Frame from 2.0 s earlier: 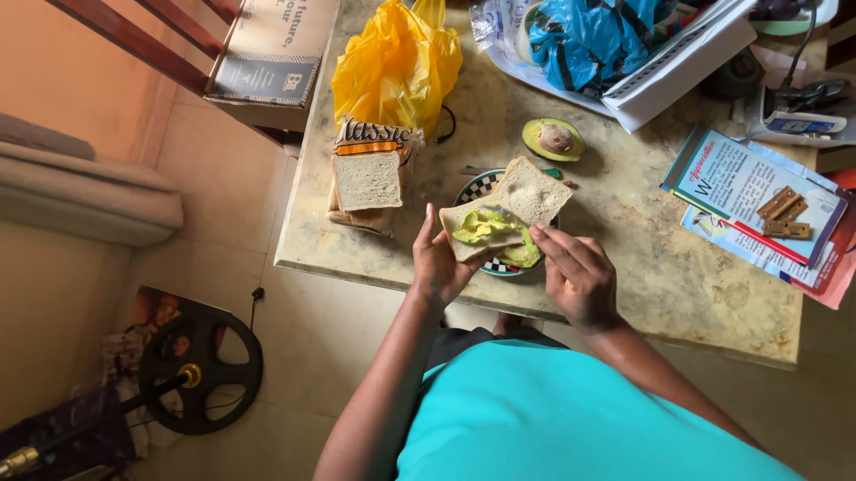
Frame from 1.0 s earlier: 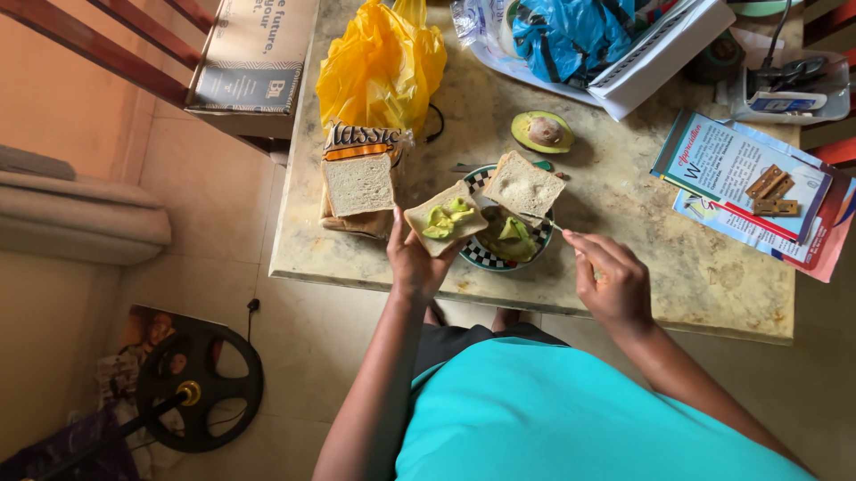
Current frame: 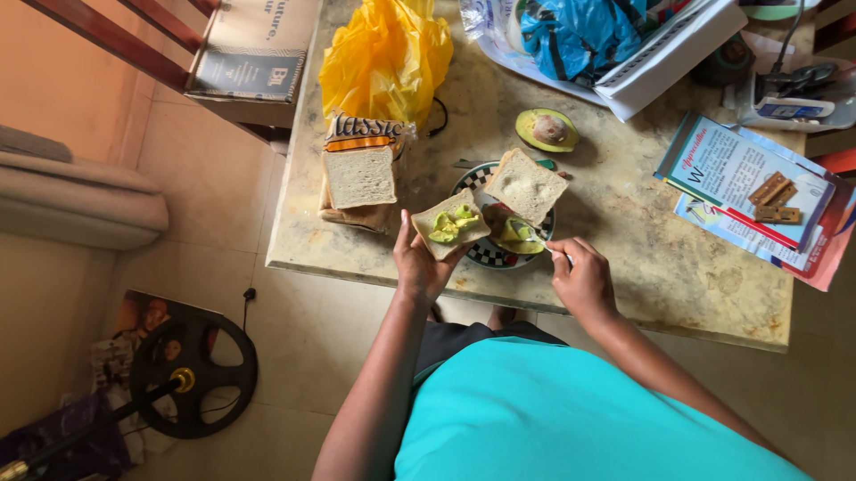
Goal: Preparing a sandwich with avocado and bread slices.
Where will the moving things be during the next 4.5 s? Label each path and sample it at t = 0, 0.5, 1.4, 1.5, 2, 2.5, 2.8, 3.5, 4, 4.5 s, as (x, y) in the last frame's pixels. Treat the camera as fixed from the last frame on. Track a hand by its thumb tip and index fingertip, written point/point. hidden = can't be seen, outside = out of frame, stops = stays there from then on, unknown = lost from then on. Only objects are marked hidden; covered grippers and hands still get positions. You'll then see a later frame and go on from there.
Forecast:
bread slice topped with avocado: (451, 224) (451, 223) (445, 230) (444, 229) (479, 232) (505, 243) stops
metal spoon: (536, 240) (532, 243) (521, 246) (523, 245) (537, 214) (528, 223) (533, 208) (524, 210) stops
left hand: (399, 213)/(449, 205) (399, 214)/(448, 203) (392, 220)/(441, 208) (391, 221)/(441, 209) (421, 205)/(479, 205) (443, 198)/(508, 213) (447, 198)/(507, 207) (444, 196)/(507, 212) (450, 196)/(516, 220) (444, 198)/(509, 219)
right hand: (557, 252)/(550, 245) (553, 251)/(544, 246) (540, 250)/(535, 245) (541, 251)/(535, 245) (568, 224)/(559, 217) (564, 234)/(544, 224) (575, 223)/(555, 212) (563, 222)/(542, 211) (572, 226)/(536, 212) (584, 233)/(546, 215)

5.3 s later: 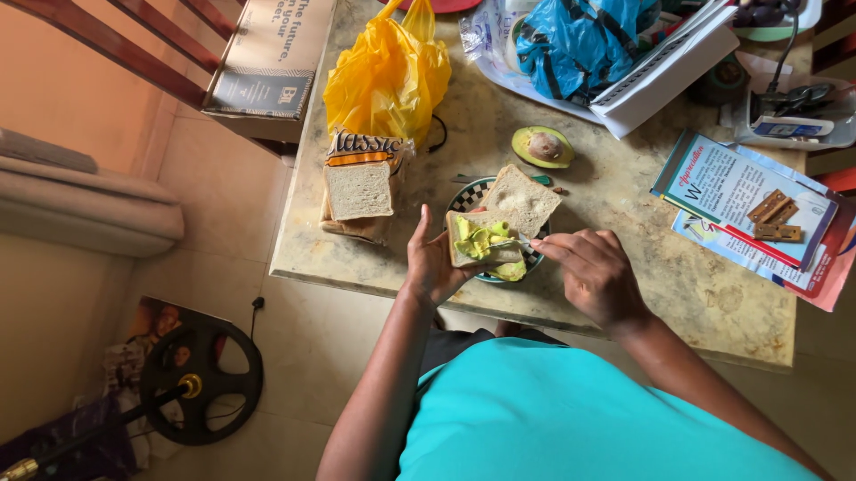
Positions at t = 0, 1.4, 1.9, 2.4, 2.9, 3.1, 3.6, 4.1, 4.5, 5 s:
bread slice topped with avocado: (483, 238) (477, 230) (440, 230) (401, 251) (304, 257) (282, 254) (275, 235) (466, 198) (519, 192) (514, 184)
metal spoon: (519, 240) (522, 242) (531, 252) (516, 254) (524, 267) stops
left hand: (419, 205)/(486, 211) (419, 201)/(480, 198) (379, 209)/(440, 197) (342, 230)/(410, 213) (257, 247)/(327, 219) (237, 246)/(312, 217) (252, 224)/(313, 207) (458, 165)/(492, 174) (488, 170)/(504, 183) (463, 200)/(452, 182)
right hand: (571, 262)/(538, 245) (556, 269)/(537, 253) (557, 264)/(549, 256) (532, 270)/(537, 257) (480, 221)/(487, 212) (415, 205)/(417, 197) (383, 185)/(392, 184) (530, 200)/(523, 199) (563, 200)/(554, 196) (570, 223)/(569, 216)

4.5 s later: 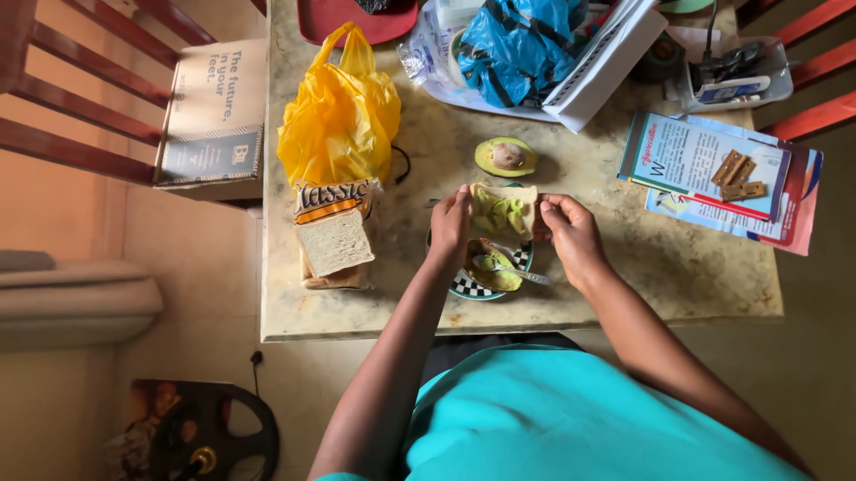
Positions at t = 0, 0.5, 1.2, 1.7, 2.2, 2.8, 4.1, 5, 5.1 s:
metal spoon: (519, 273) (519, 273) (512, 264) (478, 272) (481, 247) (481, 243) (464, 271) (469, 256) (462, 259)
pitted avocado half: (492, 267) (492, 267) (488, 261) (449, 266) (440, 256) (445, 248) (439, 252) stops
left hand: (464, 188)/(482, 196) (445, 221)/(431, 205) (493, 288)/(454, 239) (423, 263)/(438, 235) (403, 240)/(445, 225) (403, 234)/(444, 215) (392, 230)/(447, 217) (400, 225)/(433, 199) (401, 225)/(434, 201)
right hand: (543, 203)/(534, 201) (554, 223)/(552, 216) (526, 272)/(524, 271) (494, 277)/(492, 279) (504, 260)/(494, 253) (506, 267)/(482, 247) (501, 281)/(473, 268) (493, 263)/(478, 255) (486, 269)/(472, 260)

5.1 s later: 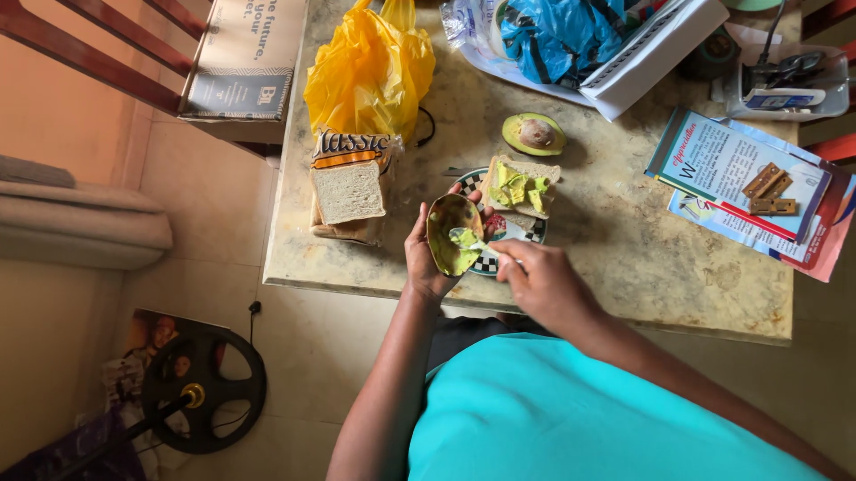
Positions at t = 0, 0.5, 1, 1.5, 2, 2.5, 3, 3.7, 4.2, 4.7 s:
metal spoon: (481, 246) (469, 258) (468, 259) (474, 248) (468, 255) (470, 241) (479, 247) (469, 260) (473, 252) (465, 246)
left hand: (422, 203)/(460, 183) (417, 201)/(453, 180) (409, 200)/(445, 177) (418, 200)/(468, 184) (416, 201)/(459, 194) (417, 208)/(461, 202) (418, 200)/(468, 192) (411, 205)/(459, 210) (421, 208)/(469, 218) (425, 206)/(461, 213)
right hand: (504, 260)/(491, 248) (483, 268)/(467, 260) (492, 263)/(472, 259) (489, 259)/(473, 250) (484, 264)/(467, 256) (497, 251)/(479, 246) (499, 255)/(485, 248) (493, 263)/(476, 263) (496, 259)/(479, 257) (492, 259)/(475, 252)

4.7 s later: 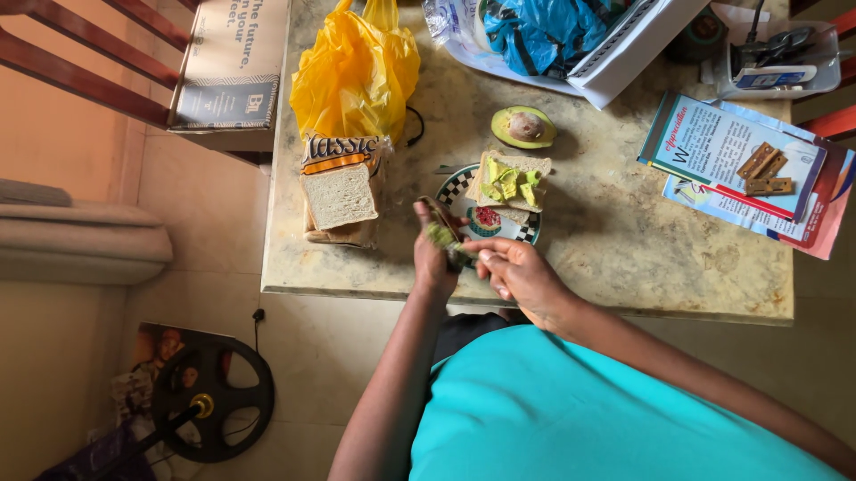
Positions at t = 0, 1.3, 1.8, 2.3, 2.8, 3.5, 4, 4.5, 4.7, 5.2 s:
metal spoon: (456, 246) (472, 246) (478, 236) (471, 248) (473, 222) (463, 244) (466, 223) (463, 244) (459, 228) (451, 244)
pitted avocado half: (443, 231) (451, 236) (439, 220) (438, 218) (428, 212) (443, 222) (449, 221) (445, 222) (447, 223) (440, 226)
left hand: (414, 208)/(452, 213) (411, 211)/(471, 209) (396, 203)/(459, 187) (395, 204)/(456, 189) (382, 202)/(443, 180) (395, 204)/(459, 188) (413, 196)/(473, 187) (407, 195)/(458, 178) (406, 195)/(463, 182) (415, 198)/(455, 188)
right hand: (483, 257)/(466, 252) (499, 263)/(481, 248) (507, 254)/(485, 240) (499, 266)/(482, 248) (508, 245)/(486, 226) (500, 262)/(474, 247) (496, 248)/(475, 227) (492, 252)/(472, 243) (487, 241)/(467, 229) (478, 248)/(459, 243)

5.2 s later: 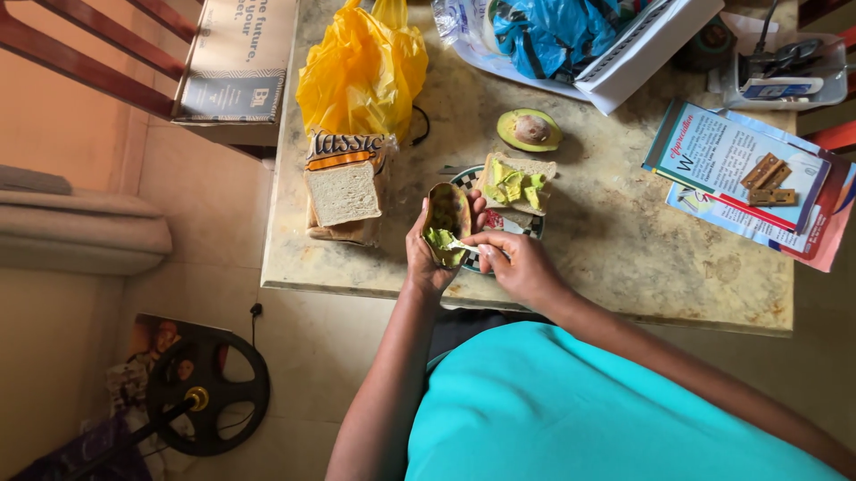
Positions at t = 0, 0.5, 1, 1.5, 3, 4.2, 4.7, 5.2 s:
metal spoon: (459, 244) (458, 233) (457, 241) (455, 231) (464, 263) (466, 244) (468, 249) (485, 247)
pitted avocado half: (448, 226) (440, 223) (446, 228) (437, 224) (431, 227) (415, 219) (424, 219) (451, 220)
left hand: (424, 197)/(465, 189) (423, 203)/(452, 185) (427, 200)/(460, 187) (417, 198)/(450, 185) (402, 199)/(434, 179) (388, 201)/(416, 175) (380, 195)/(443, 172) (400, 195)/(460, 179)
right hand: (486, 250)/(467, 244) (487, 242)/(469, 236) (488, 253)/(463, 239) (488, 238)/(470, 229) (493, 263)/(476, 263) (500, 255)/(478, 247) (505, 264)/(483, 251) (510, 266)/(493, 250)

